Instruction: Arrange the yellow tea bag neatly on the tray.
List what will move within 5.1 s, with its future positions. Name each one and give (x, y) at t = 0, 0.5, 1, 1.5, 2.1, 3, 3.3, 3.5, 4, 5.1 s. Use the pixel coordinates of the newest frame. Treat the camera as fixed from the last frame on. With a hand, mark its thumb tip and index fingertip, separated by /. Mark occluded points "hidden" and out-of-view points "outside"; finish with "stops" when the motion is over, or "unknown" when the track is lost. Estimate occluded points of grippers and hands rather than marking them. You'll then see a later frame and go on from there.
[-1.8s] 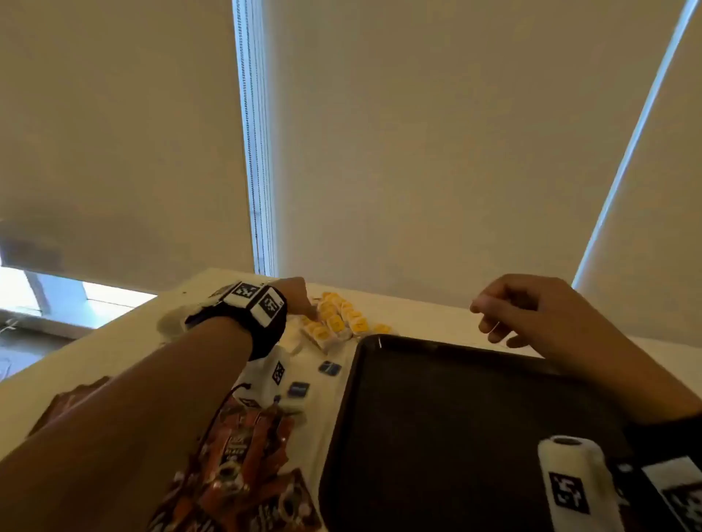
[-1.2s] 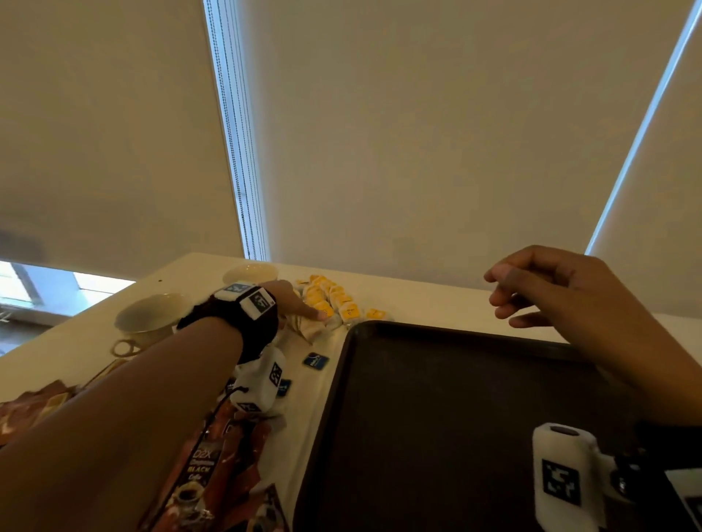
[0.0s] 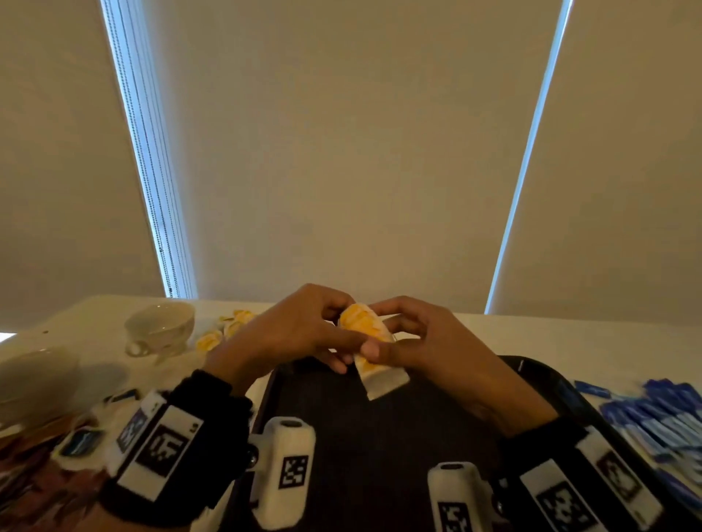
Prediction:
yellow-tagged tea bag: hidden hidden (352, 314) (311, 370) (299, 363) stops
yellow-tagged tea bag: hidden hidden hidden hidden hidden hidden hidden hidden (354, 330) (265, 341)
bunch of yellow-tagged tea bags: (372, 349) (383, 344) (394, 333) (416, 325) (402, 341) (389, 348) (390, 351) (384, 353) (398, 338) (357, 450)
left hand: (379, 343)/(372, 331) (358, 315)/(361, 325) (341, 302)/(345, 309) (310, 350)/(307, 354) (298, 349)/(295, 349) (353, 314)/(352, 304) (378, 333)/(379, 329) (372, 333)/(368, 333) (343, 309)/(343, 316) (267, 335)/(275, 317)
right hand: (358, 346)/(359, 308) (370, 350)/(369, 324) (384, 331)/(385, 315) (406, 323)/(408, 308) (391, 339)/(391, 325) (376, 347)/(379, 332) (375, 348)/(376, 335) (370, 350)/(376, 332) (384, 329)/(381, 319) (335, 450)/(318, 426)

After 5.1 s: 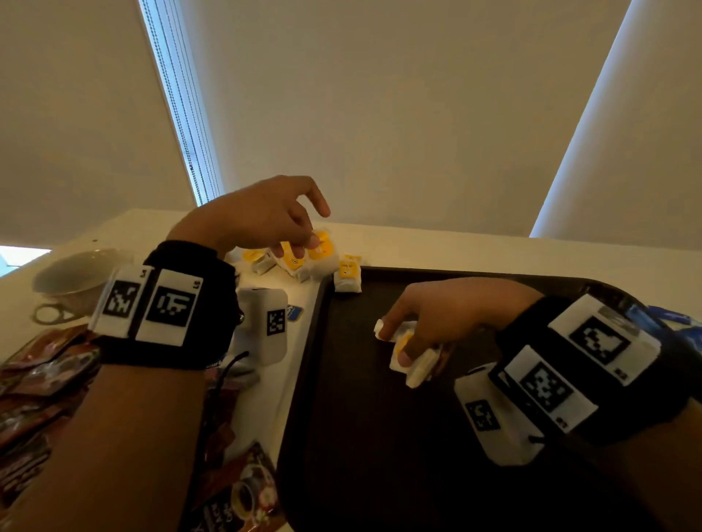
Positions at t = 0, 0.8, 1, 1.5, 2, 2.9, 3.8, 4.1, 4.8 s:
yellow-tagged tea bag: (318, 246) (351, 301) (346, 289) (347, 287) (382, 275) stops
yellow-tagged tea bag: (383, 328) (506, 224) (518, 217) (469, 253) (449, 254) (350, 300) (344, 297) (347, 301) (361, 294)
bunch of yellow-tagged tea bags: (415, 355) (548, 236) (554, 232) (503, 262) (499, 261) (495, 268) (493, 269) (489, 269) (481, 268)
left hand: (321, 239)/(329, 221) (356, 285)/(359, 282) (347, 276)/(347, 271) (351, 270)/(356, 258) (439, 232)/(451, 219) (356, 287)/(356, 284) (346, 284)/(345, 278) (350, 294)/(354, 285) (467, 251)/(445, 249)
right hand: (394, 354)/(372, 333) (532, 221)/(491, 212) (539, 215)/(496, 205) (489, 252)/(454, 239) (484, 249)/(449, 240) (481, 263)/(454, 249) (485, 261)/(454, 249) (480, 262)/(453, 250) (460, 259)/(448, 247)

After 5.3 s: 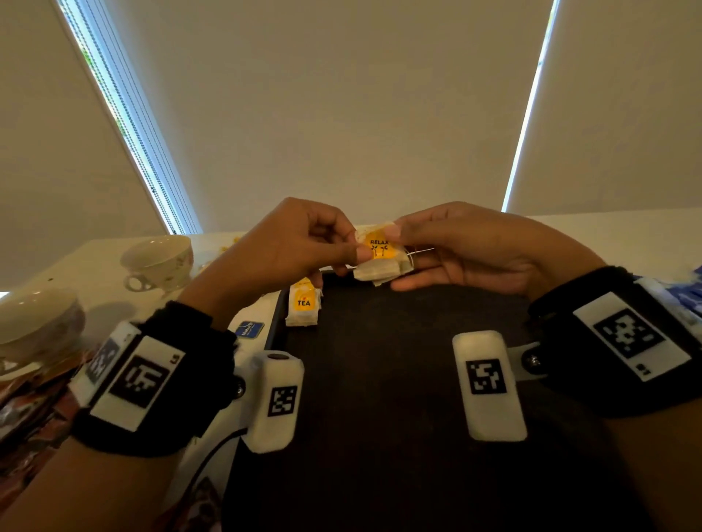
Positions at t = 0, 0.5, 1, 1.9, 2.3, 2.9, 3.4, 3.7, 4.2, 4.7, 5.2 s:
yellow-tagged tea bag: (378, 253) (370, 250) (359, 244) (367, 219) (325, 253) (298, 323) (299, 326) (299, 309) stops
bunch of yellow-tagged tea bags: (395, 265) (388, 263) (380, 264) (395, 247) (421, 220) (414, 226) (406, 234) (395, 244) (340, 270) (299, 342) (300, 331)
left hand: (369, 250)/(361, 252) (369, 246)/(372, 221) (356, 230)/(360, 227) (349, 207)/(346, 203) (315, 246)/(324, 228) (290, 310)/(293, 302) (300, 325)/(305, 319) (329, 277)/(323, 273) (337, 257)/(335, 254) (306, 327)/(303, 323) (306, 323)/(304, 305)
right hand: (385, 235)/(368, 245) (391, 230)/(373, 238) (386, 235)/(369, 242) (395, 231)/(387, 230) (422, 215)/(421, 211) (416, 217)/(414, 213) (408, 221)/(404, 216) (395, 235)/(389, 232) (373, 245)/(366, 247) (387, 227)/(377, 235) (387, 228)/(375, 237)

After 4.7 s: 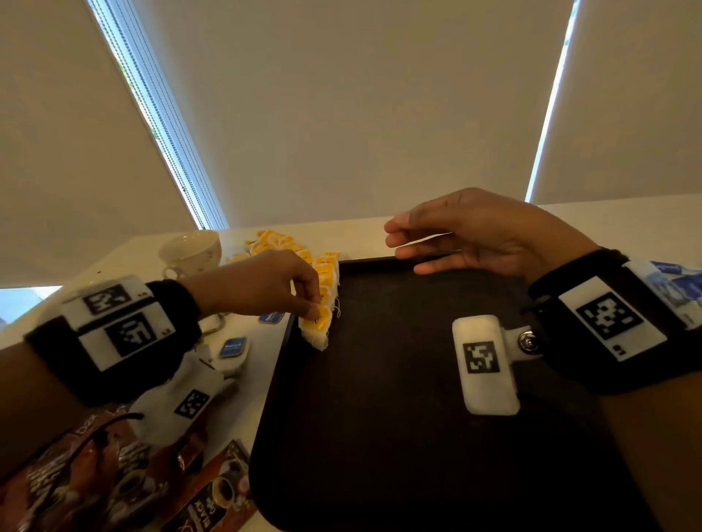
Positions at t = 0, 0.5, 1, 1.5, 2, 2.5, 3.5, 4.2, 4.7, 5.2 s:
bunch of yellow-tagged tea bags: (316, 327) (316, 317) (311, 313) stops
bunch of yellow-tagged tea bags: hidden hidden hidden hidden (302, 252) (335, 251) (363, 258) (362, 261) (370, 266) (379, 246)
yellow-tagged tea bag: hidden hidden hidden hidden hidden hidden hidden hidden (339, 246) (320, 231)
left hand: (323, 313)/(320, 309) (323, 309)/(321, 293) (293, 264)/(299, 252) (305, 250)/(287, 226) (310, 258)/(301, 243) (338, 250)/(337, 241) (353, 245)/(366, 233) (359, 248)/(375, 224) (352, 237)/(360, 215) (336, 223)/(336, 214)
right hand: (396, 218)/(387, 226) (396, 219)/(385, 228) (399, 216)/(388, 225) (412, 211)/(400, 219) (407, 217)/(395, 227) (366, 235)/(360, 212) (368, 253)/(361, 244) (375, 254)/(366, 250) (375, 246)/(369, 241) (387, 237)/(385, 230)

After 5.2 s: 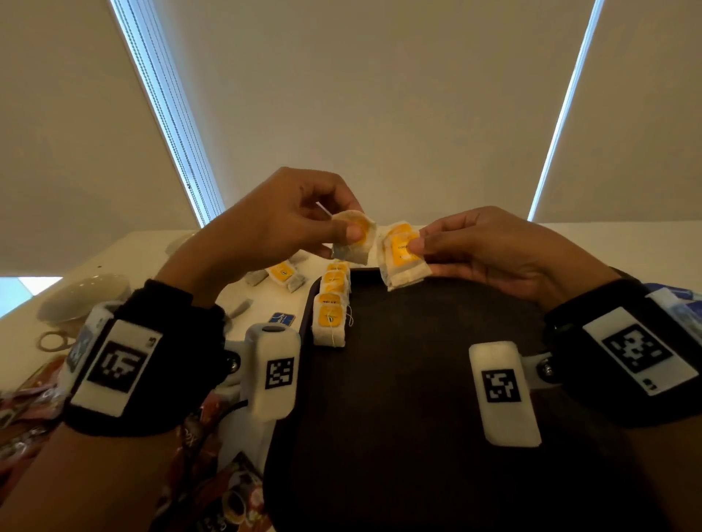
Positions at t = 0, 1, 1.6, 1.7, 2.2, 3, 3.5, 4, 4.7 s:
bunch of yellow-tagged tea bags: (403, 255) (411, 244) (401, 255) (397, 258) (390, 257) (399, 262) (406, 252) (403, 248) (413, 241)
yellow-tagged tea bag: (353, 236) (327, 354) (330, 342) (331, 343) (347, 339) stops
yellow-tagged tea bag: hidden hidden hidden hidden hidden (389, 262) (396, 260) (377, 263) (320, 375)
left hand: (363, 229)/(364, 219) (330, 347)/(333, 340) (328, 347)/(340, 337) (339, 334)/(346, 326) (394, 255)/(379, 237) (374, 255)/(377, 238) (375, 253)/(373, 241) (356, 251)/(354, 245) (322, 360)/(328, 346)
right hand: (412, 245)/(410, 239) (422, 232)/(417, 226) (410, 240)/(408, 235) (407, 243)/(403, 240) (404, 240)/(397, 239) (402, 241)/(396, 238) (413, 240)/(407, 234) (412, 230)/(404, 228) (421, 221)/(412, 221)

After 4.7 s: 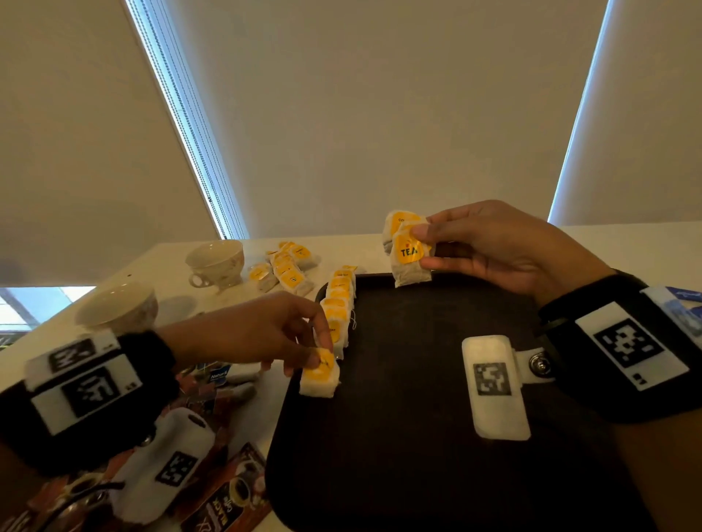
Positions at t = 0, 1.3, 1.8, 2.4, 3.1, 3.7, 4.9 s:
bunch of yellow-tagged tea bags: (407, 248) (403, 253) (396, 256) (401, 244) (401, 251) (398, 252) (396, 260)
yellow-tagged tea bag: (319, 373) (328, 351) stops
yellow-tagged tea bag: hidden hidden (397, 267) (378, 271) (321, 420) (324, 365) (323, 363)
left hand: (324, 360)/(330, 347) (325, 357)/(340, 345) (394, 241)/(376, 236) (375, 258)/(374, 250) (322, 406)/(327, 398) (327, 354)/(329, 337) (401, 253)/(383, 244)
right hand: (413, 229)/(406, 229) (410, 234)/(403, 232) (402, 241)/(395, 241) (404, 234)/(397, 237) (405, 235)/(400, 237) (403, 236)/(397, 237) (396, 246)/(390, 248)

